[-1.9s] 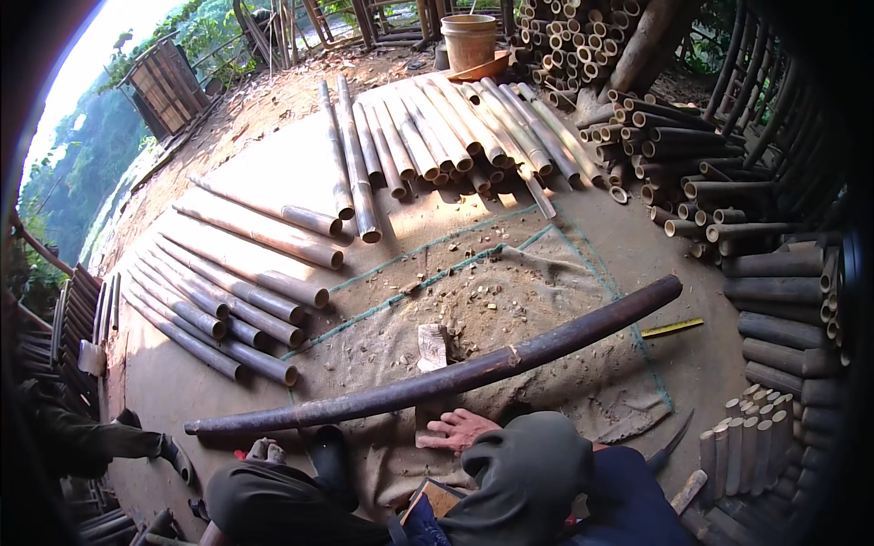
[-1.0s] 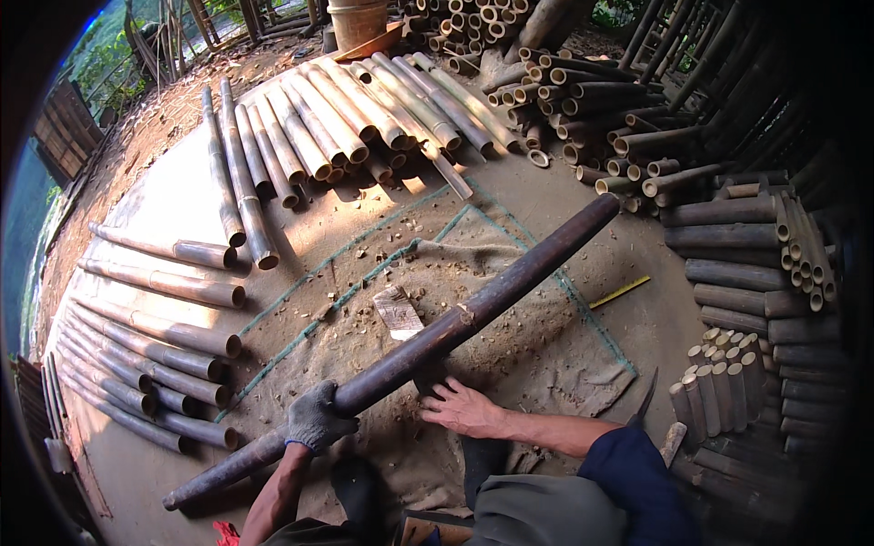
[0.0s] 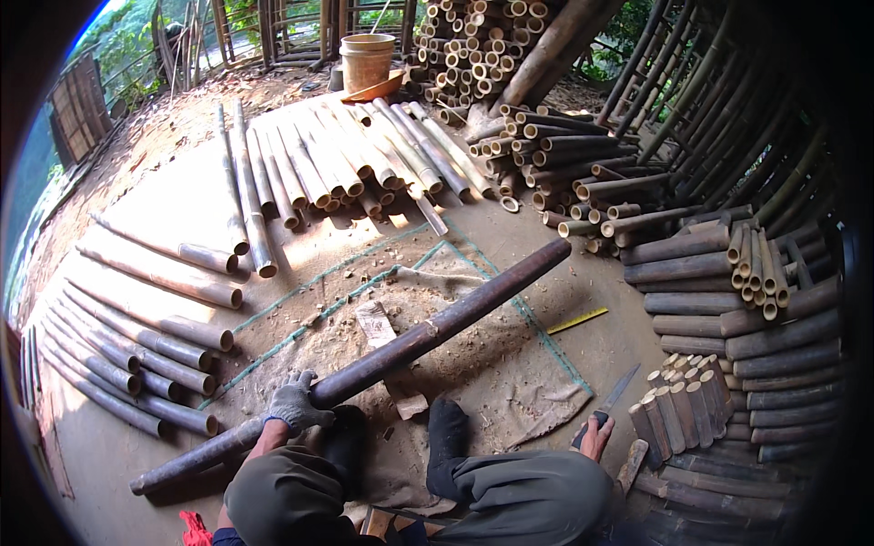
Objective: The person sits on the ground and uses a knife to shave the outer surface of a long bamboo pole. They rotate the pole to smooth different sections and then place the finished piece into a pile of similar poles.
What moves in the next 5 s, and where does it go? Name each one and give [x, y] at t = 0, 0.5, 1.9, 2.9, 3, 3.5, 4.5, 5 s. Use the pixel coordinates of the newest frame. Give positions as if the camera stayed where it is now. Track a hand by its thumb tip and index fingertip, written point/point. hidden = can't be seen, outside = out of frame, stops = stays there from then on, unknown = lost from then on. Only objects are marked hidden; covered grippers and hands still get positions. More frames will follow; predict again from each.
black-handled knife: [605, 407] [460, 322] [454, 312] [438, 312] [445, 307] [430, 324] [392, 358] [421, 330]
left hand: [330, 419]/[311, 380] [298, 434]/[283, 417] [297, 433]/[282, 416] [297, 433]/[281, 416] [297, 433]/[281, 416] [298, 438]/[284, 417] [296, 435]/[280, 406] [345, 418]/[325, 401]
right hand: [594, 417]/[599, 419] [477, 353]/[473, 364] [467, 348]/[464, 360] [458, 349]/[459, 362] [460, 345]/[460, 358] [459, 357]/[458, 367] [428, 395]/[428, 393] [442, 375]/[454, 366]

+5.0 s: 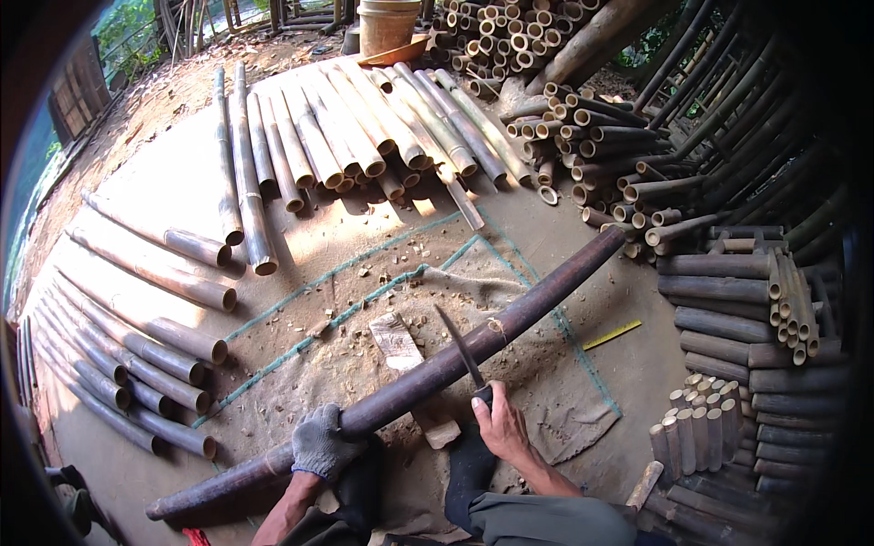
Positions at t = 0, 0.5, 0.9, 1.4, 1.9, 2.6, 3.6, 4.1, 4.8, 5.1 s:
long dark bamboo pole: [426, 379] [424, 375] [421, 377] [419, 376] [422, 375] [428, 374] [426, 375] [425, 375] [430, 362] [442, 362]
black-handled knife: [471, 366] [499, 332] [482, 346] [468, 358] [473, 360] [528, 322] [486, 340] [474, 349] [512, 361] [496, 357]
left hand: [363, 440]/[340, 419] [366, 434]/[343, 411] [364, 432]/[341, 412] [365, 435]/[339, 413] [364, 444]/[338, 418] [370, 437]/[346, 411] [366, 447]/[344, 417] [364, 441]/[341, 419] [252, 474]/[225, 435] [244, 469]/[217, 437]
right hand: [478, 399]/[490, 387] [501, 370]/[511, 363] [504, 367]/[515, 358] [497, 376]/[509, 360] [497, 379]/[508, 366] [510, 362]/[520, 357] [502, 367]/[512, 361] [499, 369]/[510, 358] [490, 371]/[493, 369] [479, 356]/[474, 360]

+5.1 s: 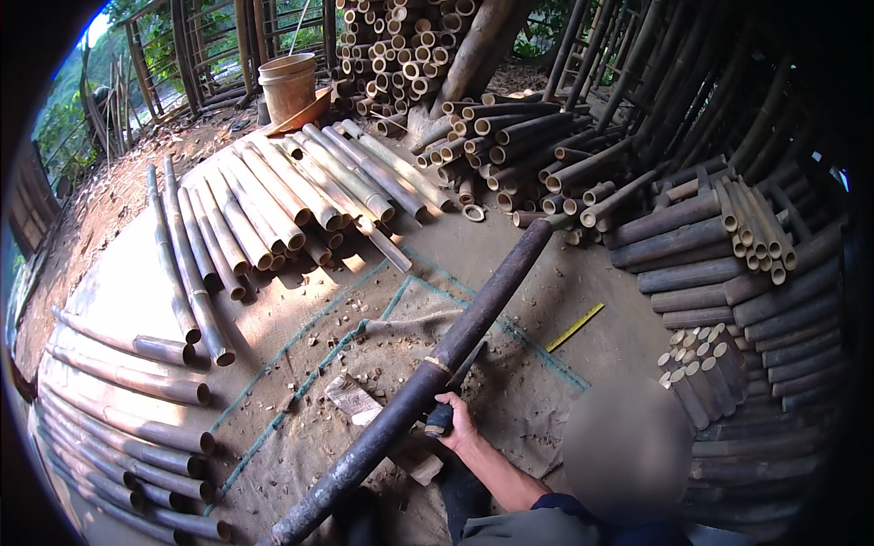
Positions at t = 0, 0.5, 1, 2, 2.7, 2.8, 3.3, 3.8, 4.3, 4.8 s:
long dark bamboo pole: [407, 405] [475, 349] [446, 354] stops
black-handled knife: [455, 386] [579, 306] [457, 382] [454, 376] [451, 378] [455, 366] [476, 356] [455, 367] [448, 375] [447, 377]
left hand: outside/[230, 524] [352, 502]/[321, 480] [353, 486]/[321, 464] [329, 506]/[307, 494] stops
right hand: [437, 391]/[435, 396] [546, 302]/[544, 302] [468, 420]/[471, 413] [472, 392]/[473, 398] [468, 387]/[468, 395] [471, 382]/[471, 393] [473, 378]/[472, 390] [474, 378]/[473, 390] [467, 384]/[469, 394] [463, 387]/[464, 397]

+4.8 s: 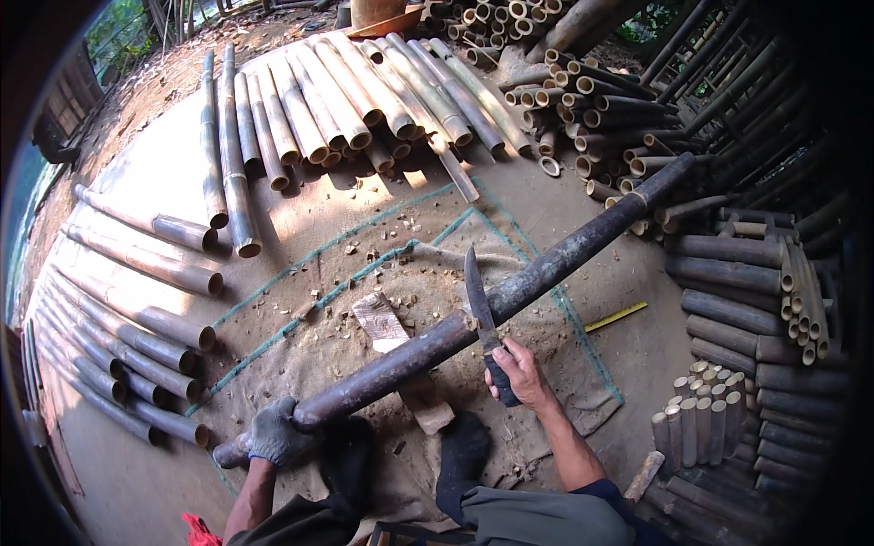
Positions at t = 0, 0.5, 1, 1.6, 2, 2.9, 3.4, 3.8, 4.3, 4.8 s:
black-handled knife: [488, 328] [522, 316] [451, 356] [507, 315] [496, 321] [482, 335] [507, 318] [479, 330] [462, 340] [520, 304]
left hand: [319, 430]/[300, 415] [317, 430]/[299, 414] [318, 430]/[297, 416] [320, 432]/[296, 415] [319, 430]/[296, 414] [317, 433]/[292, 414] [317, 430]/[293, 413] [316, 431]/[291, 413] [321, 432]/[299, 413] [370, 410]/[347, 381]
right hand: [502, 344]/[497, 353] [504, 341]/[498, 352] [469, 374]/[465, 379] [511, 337]/[508, 346] [497, 349]/[496, 356] [497, 349]/[496, 358] [492, 353]/[489, 359] [493, 348]/[493, 358] [465, 382]/[474, 366] [509, 340]/[525, 341]

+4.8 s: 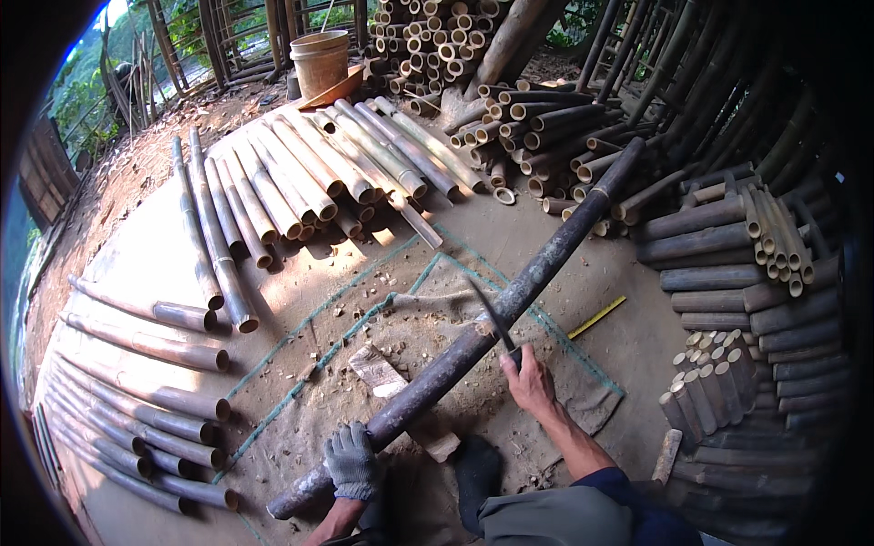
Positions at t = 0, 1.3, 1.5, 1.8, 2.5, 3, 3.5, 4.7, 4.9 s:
long dark bamboo pole: [486, 330] [473, 336] [473, 334] [477, 329] [471, 336] [463, 332] [467, 337] stops
black-handled knife: [500, 329] [463, 355] [458, 365] [481, 331] [460, 358] [470, 337] [478, 337] [463, 353] [461, 354]
left hand: [384, 452]/[358, 428] [421, 404]/[398, 378] [414, 402]/[398, 380] [420, 405]/[394, 379] [410, 414]/[382, 383] [409, 413]/[383, 384] [411, 419]/[378, 388] [397, 431]/[375, 405] [399, 431]/[377, 402]
right hand: [496, 363]/[512, 361] [482, 369]/[498, 364] [484, 370]/[499, 364] [491, 362]/[505, 359] [474, 376]/[489, 366] [479, 367]/[495, 362] [488, 364]/[500, 362] [477, 377]/[494, 370] [476, 380]/[491, 372]

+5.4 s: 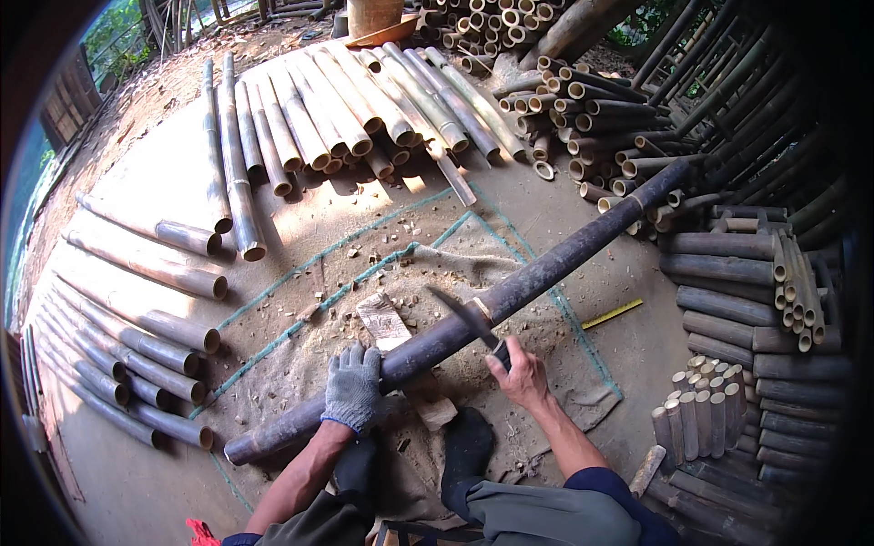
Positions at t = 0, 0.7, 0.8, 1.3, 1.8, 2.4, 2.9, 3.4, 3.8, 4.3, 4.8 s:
long dark bamboo pole: [489, 307] [491, 307] [494, 307] [499, 301] [535, 251] [551, 244] [553, 240] [551, 241] stops
black-handled knife: [478, 328] [459, 340] [530, 302] [522, 315] [585, 259] [515, 338] [428, 376] [457, 359] [433, 395] [430, 394] [437, 372]
left hand: [397, 392]/[377, 356] [398, 395]/[380, 358] [398, 396]/[381, 358] [285, 447]/[264, 425] [335, 447]/[310, 418] [410, 416]/[385, 382] [425, 410]/[395, 386] [435, 413]/[405, 385] [432, 424]/[411, 387] [427, 419]/[420, 393] [433, 415]/[401, 382]
right hand: [494, 352]/[510, 345] [486, 353]/[502, 351] [509, 339]/[522, 342] [492, 345]/[495, 338] [558, 271]/[554, 264] [519, 351]/[502, 362] [443, 404]/[465, 398] [475, 388]/[494, 385] [460, 406]/[481, 396] [459, 405]/[480, 396] [448, 416]/[464, 398]

